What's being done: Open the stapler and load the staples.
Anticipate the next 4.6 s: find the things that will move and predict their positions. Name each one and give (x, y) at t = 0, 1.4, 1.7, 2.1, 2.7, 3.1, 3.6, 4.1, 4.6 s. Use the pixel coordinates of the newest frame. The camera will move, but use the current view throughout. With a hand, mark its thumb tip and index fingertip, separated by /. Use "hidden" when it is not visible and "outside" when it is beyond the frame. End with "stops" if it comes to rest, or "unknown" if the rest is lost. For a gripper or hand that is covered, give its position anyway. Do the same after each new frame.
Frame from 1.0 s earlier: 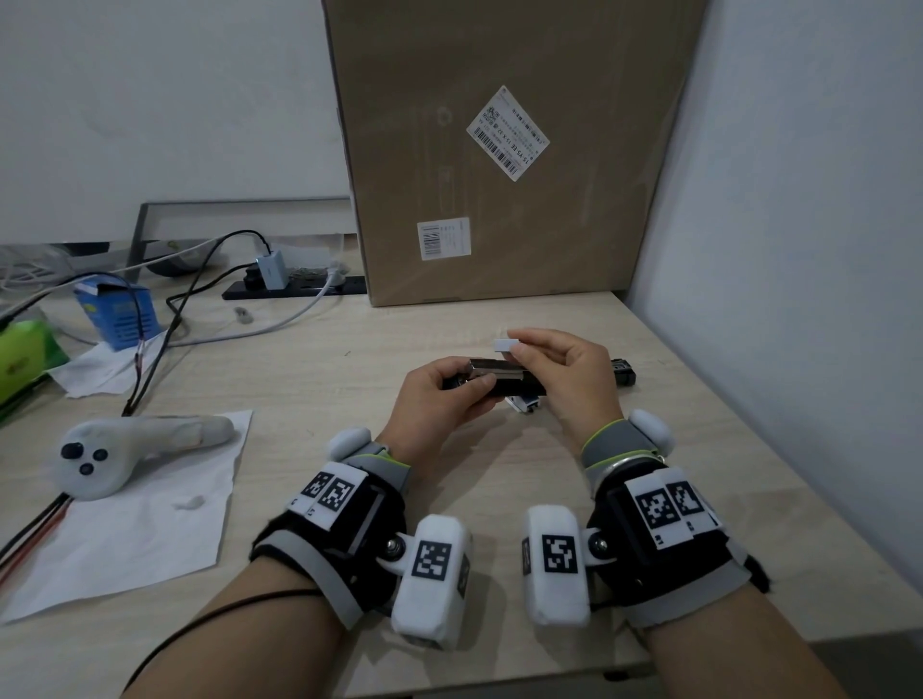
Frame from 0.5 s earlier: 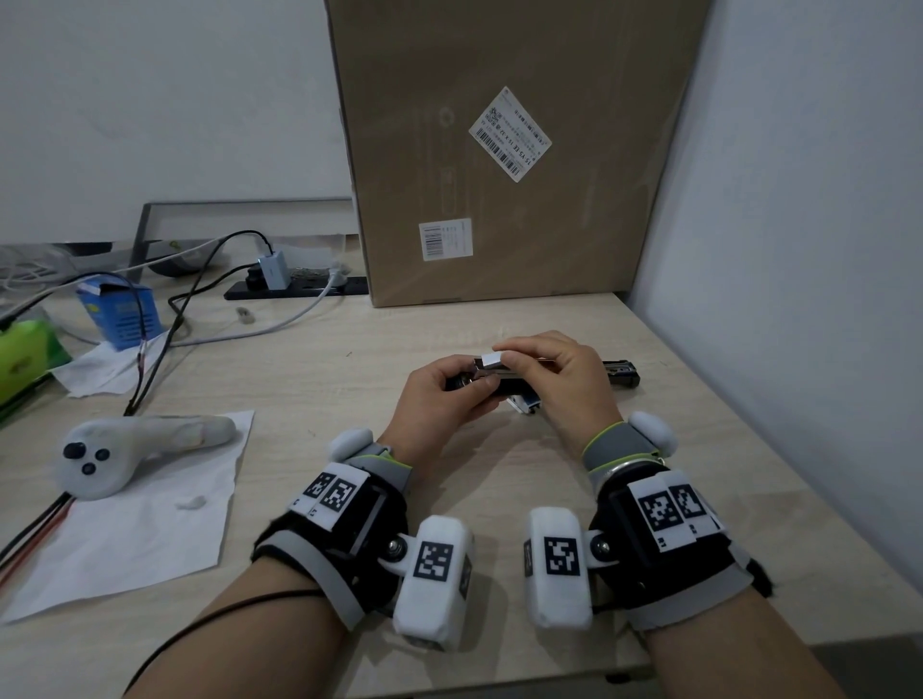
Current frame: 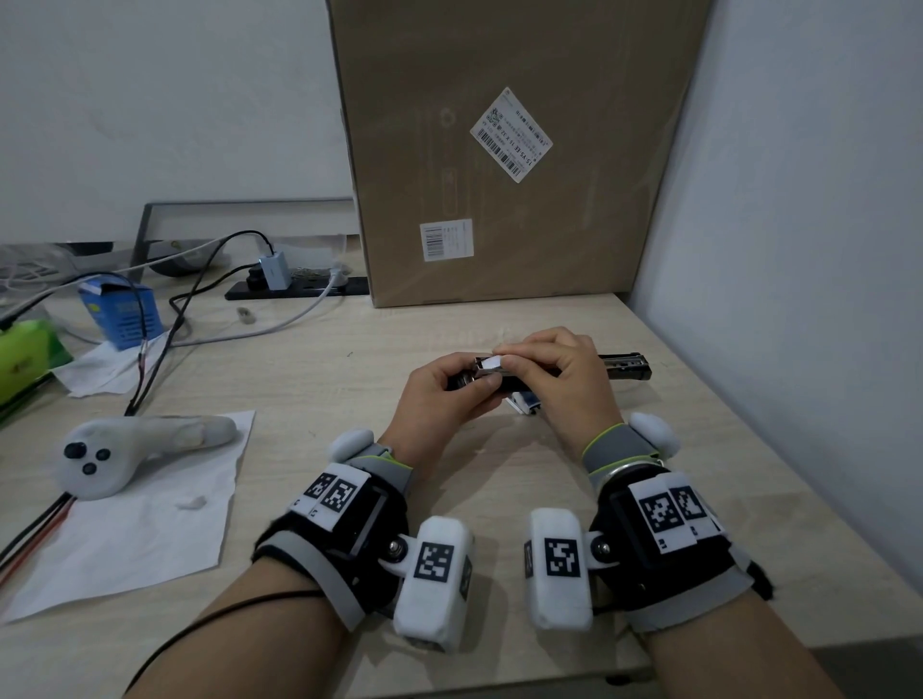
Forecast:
black stapler: (519, 378) (537, 341) (543, 347) (509, 354) (493, 370) (490, 374) (515, 345) (632, 357) (625, 354)
left hand: (496, 379)/(503, 363) (470, 356)/(481, 344) (475, 359)/(487, 351) (483, 362)/(494, 352) (446, 338)/(480, 363) (438, 348)/(466, 363) (416, 317)/(453, 344) (433, 375)/(428, 362) (466, 424)/(431, 371)
right hand: (501, 355)/(495, 344) (582, 332)/(561, 339) (584, 324)/(573, 315) (536, 345)/(539, 313) (517, 359)/(525, 326) (507, 363)/(511, 334) (528, 350)/(539, 343) (636, 368)/(656, 372) (626, 364)/(671, 345)

